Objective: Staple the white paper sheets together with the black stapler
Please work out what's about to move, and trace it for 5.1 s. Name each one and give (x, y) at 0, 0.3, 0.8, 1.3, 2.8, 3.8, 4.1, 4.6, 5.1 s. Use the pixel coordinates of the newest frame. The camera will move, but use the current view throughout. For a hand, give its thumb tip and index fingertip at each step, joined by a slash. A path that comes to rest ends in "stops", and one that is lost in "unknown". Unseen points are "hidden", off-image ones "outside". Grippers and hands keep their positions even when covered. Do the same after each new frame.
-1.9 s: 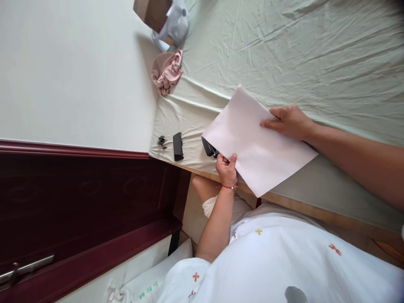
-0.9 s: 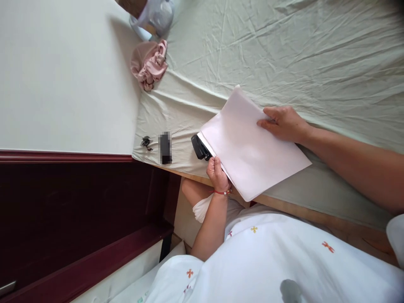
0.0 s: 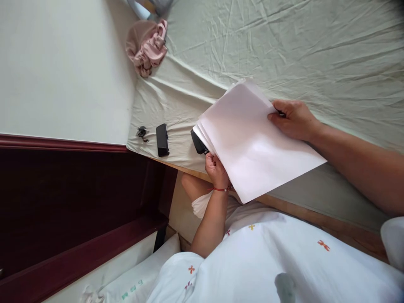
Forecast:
stack of white paper sheets: (254, 141) (253, 140) (252, 139) (253, 143) (251, 135) (253, 141) (253, 141) (255, 143) (246, 147)
left hand: (215, 150)/(216, 155) (214, 151)/(216, 157) (211, 152)/(217, 151) (208, 153)/(217, 149) (217, 151)/(219, 147) (215, 152)/(219, 149) (214, 152)/(220, 152) (222, 150)/(221, 150) (217, 153)/(214, 153)
right hand: (270, 119)/(278, 117) (270, 120)/(277, 118) (270, 119)/(277, 118) (268, 120)/(277, 119) (270, 109)/(271, 112) (268, 112)/(270, 115) (268, 112)/(269, 115) (270, 113)/(270, 115) (267, 122)/(262, 110)

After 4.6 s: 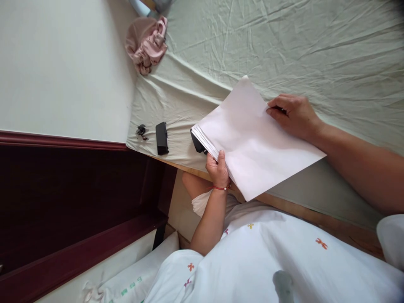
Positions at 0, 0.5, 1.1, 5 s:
stack of white paper sheets: (254, 141) (246, 145) (200, 135) (243, 147)
left hand: (222, 148)/(220, 148) (216, 151)/(213, 151) (183, 150)/(177, 145) (207, 167)/(193, 179)
right hand: (269, 111)/(269, 114) (266, 121)/(261, 109) (246, 154)/(268, 157) (268, 118)/(254, 93)

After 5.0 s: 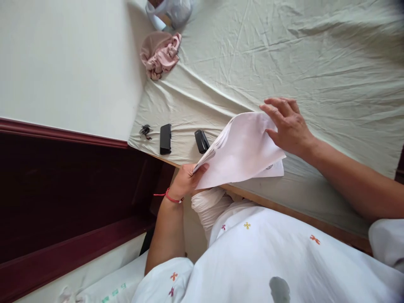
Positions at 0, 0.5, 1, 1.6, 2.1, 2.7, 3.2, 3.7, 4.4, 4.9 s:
stack of white paper sheets: (243, 151) (237, 150) (248, 161) (250, 165) (248, 163) (247, 161) (248, 161) (248, 160) (250, 165) (252, 164)
right hand: (265, 128)/(254, 106) (258, 145)/(249, 139) (250, 131)/(274, 134) (249, 136)/(261, 140) (249, 135)/(257, 141) (253, 133)/(261, 139) (252, 132)/(262, 140) (252, 133)/(262, 141) (255, 137)/(263, 144) (259, 138)/(269, 145)

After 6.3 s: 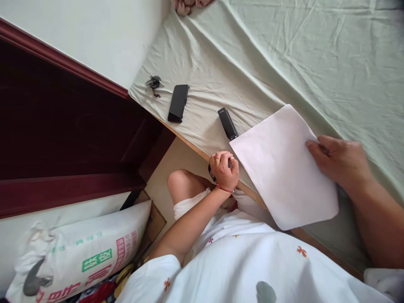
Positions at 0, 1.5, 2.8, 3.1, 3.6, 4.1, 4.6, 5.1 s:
stack of white paper sheets: (285, 167) (292, 163) (286, 168) (289, 169) (269, 165) (274, 163) stops
left hand: (229, 157)/(233, 159) (235, 162)/(239, 162) (228, 162)/(227, 162) (236, 170)/(238, 170) (252, 184)/(254, 188) (246, 180)/(248, 188) (242, 183)/(246, 185) (236, 182)/(243, 184)
right hand: (308, 145)/(326, 154) (323, 150)/(342, 165) (313, 145)/(315, 150) (321, 144)/(326, 147) (290, 139)/(301, 139) (298, 138)/(309, 142) (303, 133)/(309, 130) (302, 133)/(311, 131)

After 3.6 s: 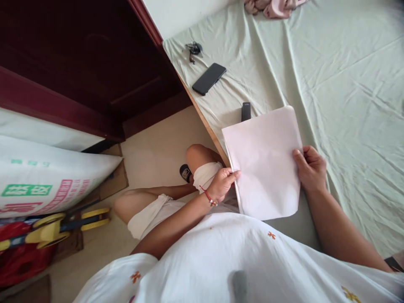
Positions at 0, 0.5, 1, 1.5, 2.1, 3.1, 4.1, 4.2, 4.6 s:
stack of white paper sheets: (263, 163) (267, 165) (268, 164) (267, 164) (267, 164) (265, 165) (273, 165) (275, 167) (270, 168)
left hand: (245, 171)/(241, 178) (240, 166)/(236, 176) (237, 167)/(236, 173) (232, 164)/(233, 172) (235, 167)/(238, 173) (232, 167)/(228, 167) (230, 166)/(232, 167) (231, 166)/(232, 167) (237, 171)/(234, 167)
right hand: (289, 150)/(294, 156) (293, 154)/(297, 162) (298, 152)/(302, 153) (298, 151)/(303, 154) (296, 151)/(300, 155) (295, 152)/(300, 154) (299, 155)/(304, 152) (300, 156)/(305, 152) (299, 158)/(302, 153)

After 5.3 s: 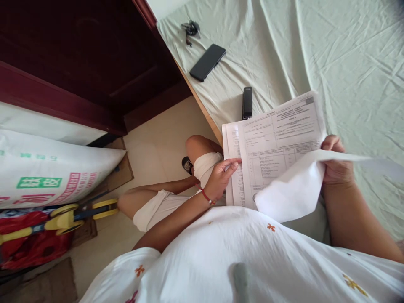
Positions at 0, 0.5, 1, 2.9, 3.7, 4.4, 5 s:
stack of white paper sheets: (276, 156) (276, 155) (271, 164) (271, 176) (268, 174) (270, 172) (267, 164)
right hand: (320, 155)/(324, 151) (310, 154)/(319, 152) (308, 146)/(314, 140) (286, 156)/(282, 157) (293, 147)/(290, 146) (293, 147)/(289, 146) (297, 142)/(297, 145)

